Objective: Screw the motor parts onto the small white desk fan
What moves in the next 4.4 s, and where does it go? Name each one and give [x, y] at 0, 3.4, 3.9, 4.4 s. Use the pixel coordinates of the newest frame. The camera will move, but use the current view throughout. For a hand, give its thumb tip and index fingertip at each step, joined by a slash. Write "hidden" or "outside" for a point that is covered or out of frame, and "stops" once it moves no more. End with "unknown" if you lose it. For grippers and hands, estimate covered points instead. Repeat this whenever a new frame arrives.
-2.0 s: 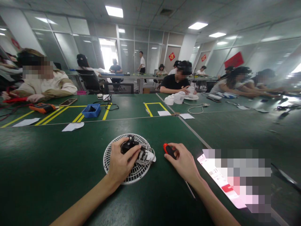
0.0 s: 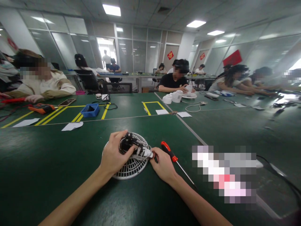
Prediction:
white fan grille with motor assembly: [126, 155] hidden hidden [7, 195]

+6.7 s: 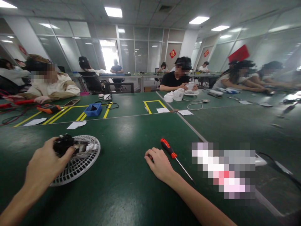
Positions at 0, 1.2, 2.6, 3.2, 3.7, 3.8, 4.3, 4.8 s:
white fan grille with motor assembly: [73, 158] [128, 146] stops
left hand: [78, 143]/[63, 139] [131, 155]/[128, 142] [136, 162]/[140, 160] [136, 161]/[137, 162] stops
right hand: [147, 157]/[146, 159] [146, 166]/[147, 167] [139, 163]/[141, 166] [139, 165]/[140, 165] [139, 164]/[140, 164] [139, 164]/[140, 164] [154, 150]/[152, 150] [165, 148]/[164, 139]

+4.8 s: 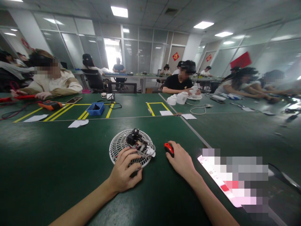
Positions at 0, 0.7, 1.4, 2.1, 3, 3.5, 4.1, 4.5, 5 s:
red and black screwdriver: [175, 158] [164, 159] [167, 152] [166, 152] [164, 149] [158, 151] [159, 155] [158, 162] [156, 161]
left hand: [139, 166]/[141, 167] [139, 163]/[140, 162] [136, 162]/[138, 162] [136, 162]/[138, 161] [134, 162]/[136, 161] [127, 158]/[130, 156] [126, 158]/[129, 157] [123, 159]/[128, 159] [123, 158]/[128, 156]
right hand: [168, 152]/[167, 143] [167, 145]/[169, 145] [174, 141]/[176, 143] [172, 142]/[175, 143] [174, 144]/[174, 140] [168, 149]/[169, 143] [169, 156]/[170, 153] [167, 160]/[168, 162] [162, 163]/[166, 160]

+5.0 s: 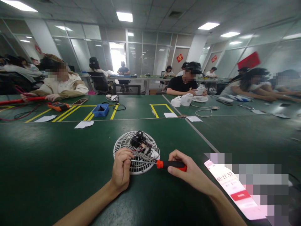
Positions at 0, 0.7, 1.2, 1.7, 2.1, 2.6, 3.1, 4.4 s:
red and black screwdriver: [160, 164] [163, 162] [162, 164] [168, 167] [175, 162] [174, 162] [175, 150] [159, 159]
left hand: [127, 160]/[132, 159] [128, 158]/[133, 155] [130, 158]/[134, 155] [135, 164]/[139, 161] [140, 167]/[136, 152] [138, 162]/[137, 150] [155, 175]/[157, 172] [124, 150]/[122, 147]
right hand: [167, 167]/[172, 165] [170, 163]/[174, 163] [169, 168]/[169, 162] [171, 167]/[170, 167] [176, 167]/[175, 164] [175, 166]/[174, 164] [176, 155]/[175, 153] [159, 163]/[159, 161]

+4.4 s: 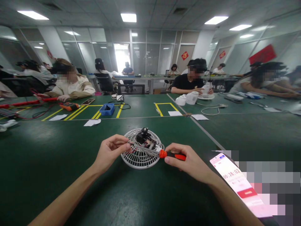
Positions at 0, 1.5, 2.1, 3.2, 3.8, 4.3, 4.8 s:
white fan grille with motor assembly: [141, 148] [141, 148] [141, 148] [142, 149] [131, 155] stops
red and black screwdriver: [163, 154] [157, 152] [160, 155] [178, 143] [170, 153] stops
left hand: [130, 145]/[128, 142] [125, 147]/[124, 144] [130, 150]/[129, 146] [144, 139]/[139, 130] [132, 143]/[127, 138] [135, 146]/[135, 144] [139, 145]/[136, 144]
right hand: [164, 158]/[163, 156] [159, 157]/[157, 150] [162, 159]/[160, 153] [180, 145]/[178, 145] [171, 154]/[170, 155] stops

